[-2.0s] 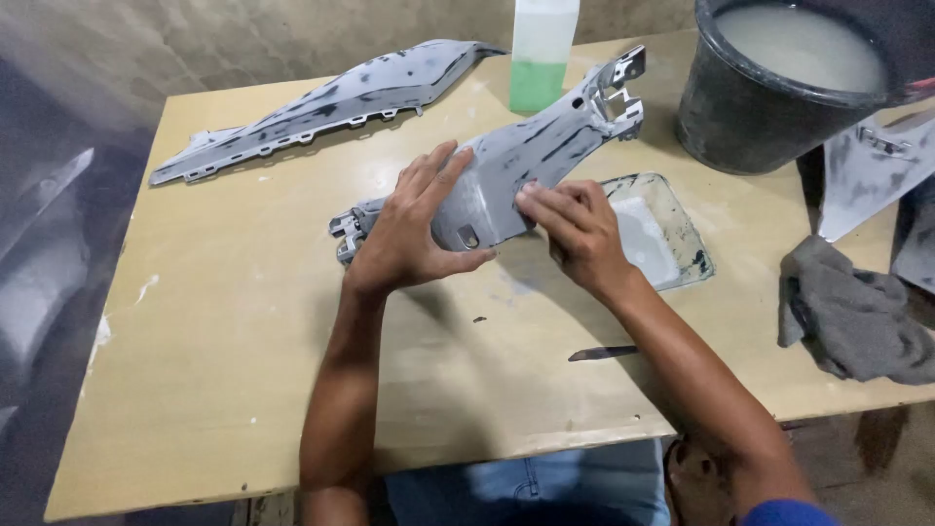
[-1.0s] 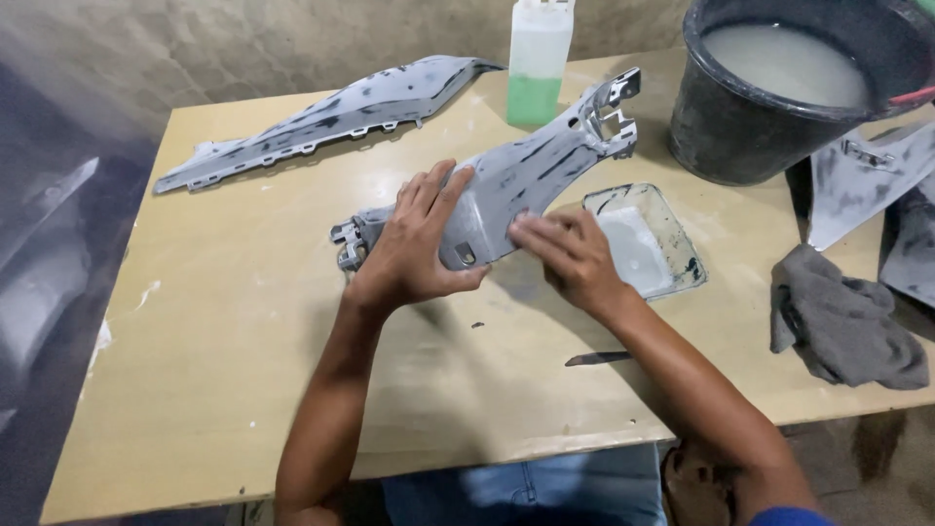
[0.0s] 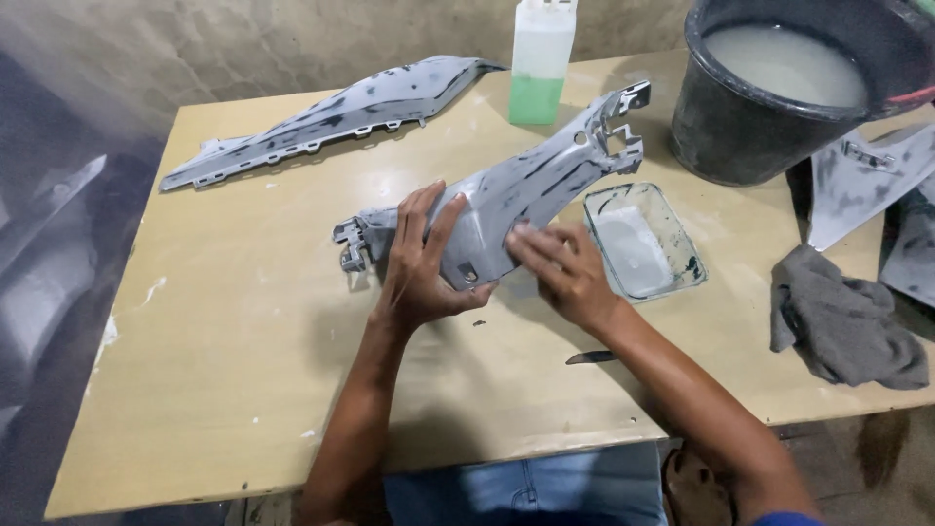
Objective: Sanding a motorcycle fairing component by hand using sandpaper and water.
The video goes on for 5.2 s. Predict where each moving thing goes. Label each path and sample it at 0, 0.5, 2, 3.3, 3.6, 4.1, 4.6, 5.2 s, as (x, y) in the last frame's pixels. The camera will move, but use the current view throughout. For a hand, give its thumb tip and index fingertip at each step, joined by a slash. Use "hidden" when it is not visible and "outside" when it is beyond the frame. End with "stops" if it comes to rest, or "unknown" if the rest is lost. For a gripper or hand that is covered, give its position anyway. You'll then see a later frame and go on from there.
grey primed fairing piece with clip brackets at both ends: (503, 199) (502, 201) (518, 179) stops
small dark piece of sandpaper: (516, 240) (499, 269) (497, 209) (494, 213) (500, 242) (500, 237) (517, 231) (525, 221)
left hand: (495, 285)/(465, 196) (492, 285)/(466, 194) (485, 268)/(486, 157) stops
right hand: (530, 252)/(506, 241) (530, 283)/(496, 273) (520, 233)/(490, 214) (494, 278)/(489, 212) (502, 309)/(495, 248) (500, 303)/(496, 243) (531, 247)/(506, 229) (546, 237)/(518, 218)

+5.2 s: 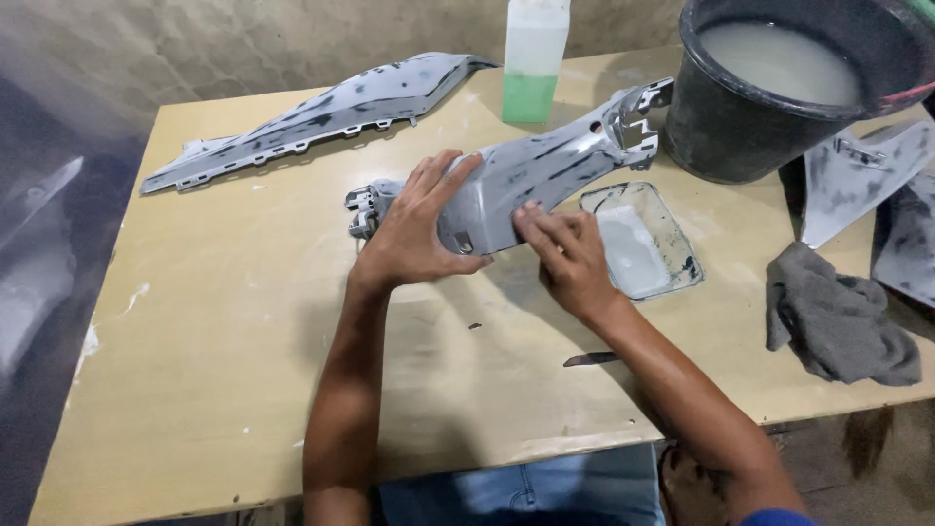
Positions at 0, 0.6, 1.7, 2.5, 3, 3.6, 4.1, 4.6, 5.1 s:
small dark piece of sandpaper: (522, 218) (502, 238) (529, 224) (529, 233) (515, 236) (512, 235) (526, 227) stops
right hand: (543, 234)/(514, 215) (530, 253)/(496, 239) (552, 239)/(519, 220) (552, 254)/(519, 231) (541, 256)/(506, 232) (524, 250)/(504, 235) (548, 242)/(521, 225) stops

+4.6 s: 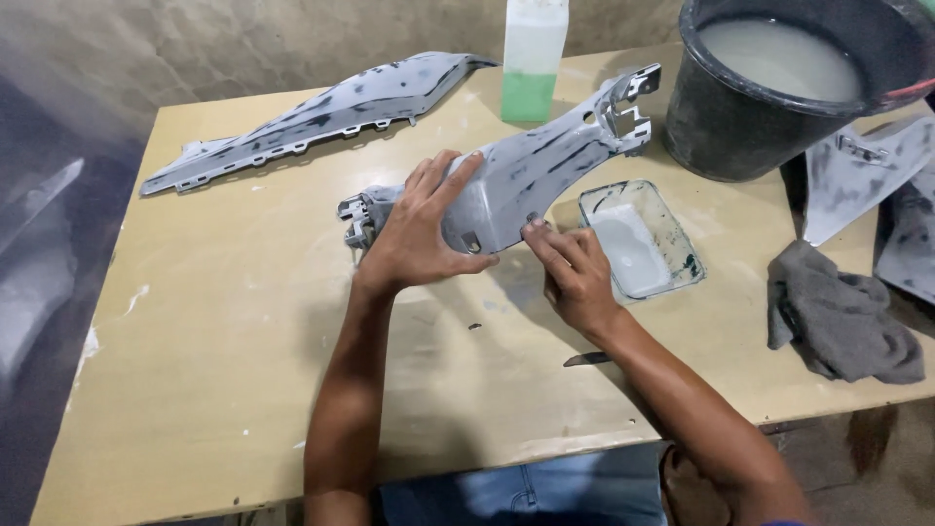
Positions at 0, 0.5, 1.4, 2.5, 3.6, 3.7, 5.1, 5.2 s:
small dark piece of sandpaper: (527, 229) (525, 231) (517, 235) (519, 237) (509, 237) (503, 237) (507, 238) (513, 231)
right hand: (549, 248)/(522, 229) (548, 248)/(520, 231) (538, 254)/(510, 236) (542, 252)/(513, 239) (531, 256)/(501, 238) (528, 259)/(497, 241) (531, 253)/(501, 240) (536, 242)/(505, 232)

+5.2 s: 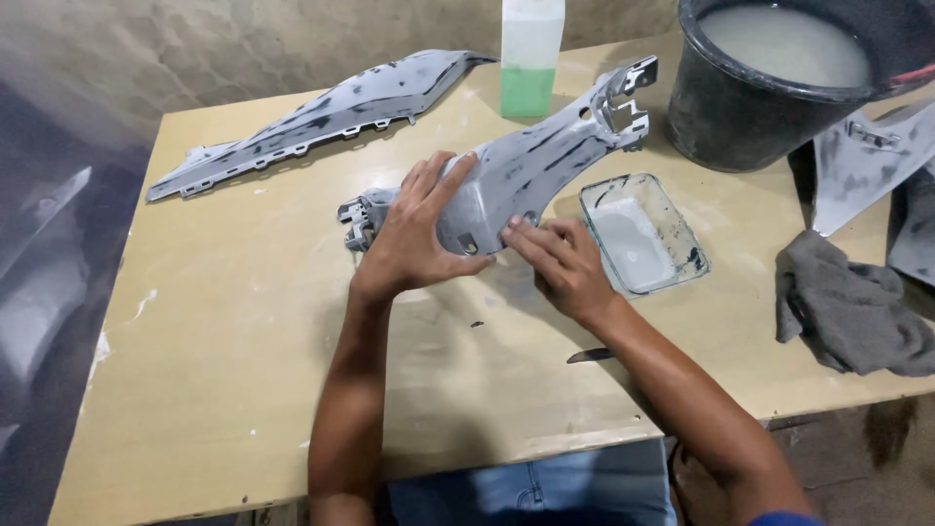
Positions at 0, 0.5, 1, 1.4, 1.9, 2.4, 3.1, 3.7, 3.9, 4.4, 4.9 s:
small dark piece of sandpaper: (508, 229) (510, 224) (504, 235) (503, 238) (495, 228) (497, 221) (498, 228) (509, 243) (495, 220) stops
right hand: (532, 240)/(501, 231) (535, 238)/(501, 224) (535, 247)/(498, 237) (529, 253)/(499, 242) (510, 269)/(488, 231) (500, 289)/(492, 219) (502, 296)/(494, 227) (510, 313)/(501, 249) (498, 281)/(490, 215) (497, 278)/(489, 211) (499, 275)/(492, 208)

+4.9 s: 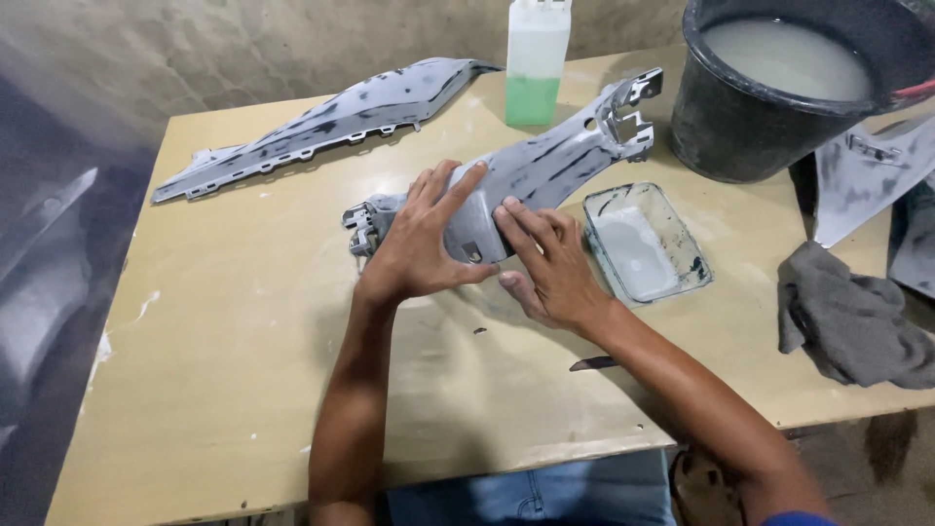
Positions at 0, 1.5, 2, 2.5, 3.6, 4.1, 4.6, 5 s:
small dark piece of sandpaper: (500, 218) (506, 230) (523, 207) (509, 216) (509, 229) (520, 218) (513, 231) (507, 240)
right hand: (502, 278)/(496, 212) (504, 302)/(500, 230) (517, 268)/(514, 201) (507, 290)/(503, 214) (504, 304)/(500, 232) (520, 270)/(511, 217) (531, 250)/(504, 233) (523, 255)/(499, 242)

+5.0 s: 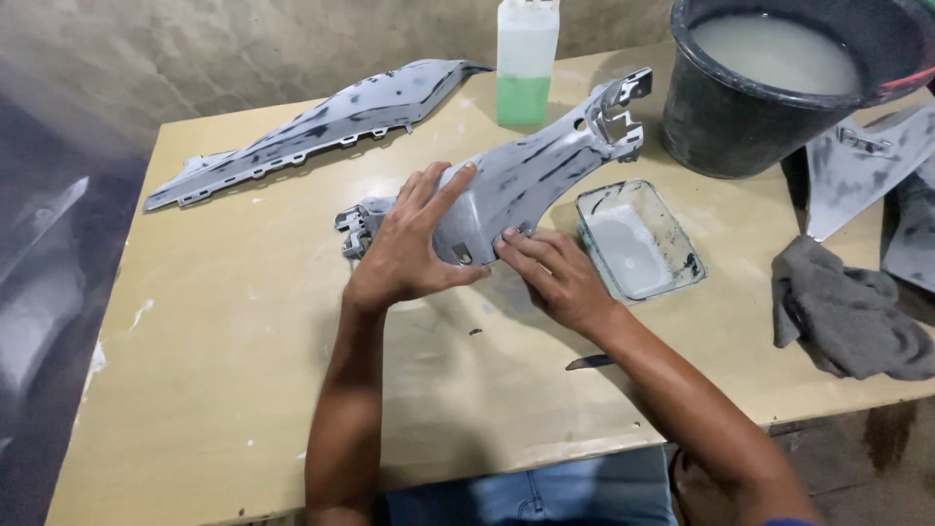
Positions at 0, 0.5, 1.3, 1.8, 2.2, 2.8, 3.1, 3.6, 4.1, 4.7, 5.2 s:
small dark piece of sandpaper: (501, 241) (523, 213) (523, 213) (505, 230) (513, 216) (557, 167) (497, 219) (506, 208) (492, 220) (487, 194) (484, 196)
right hand: (517, 256)/(493, 244) (538, 227)/(516, 209) (536, 234)/(516, 210) (527, 261)/(498, 231) (541, 257)/(511, 207) (577, 214)/(549, 162) (523, 263)/(489, 223) (539, 263)/(499, 213) (530, 265)/(492, 223) (528, 239)/(485, 198) (509, 287)/(479, 198)

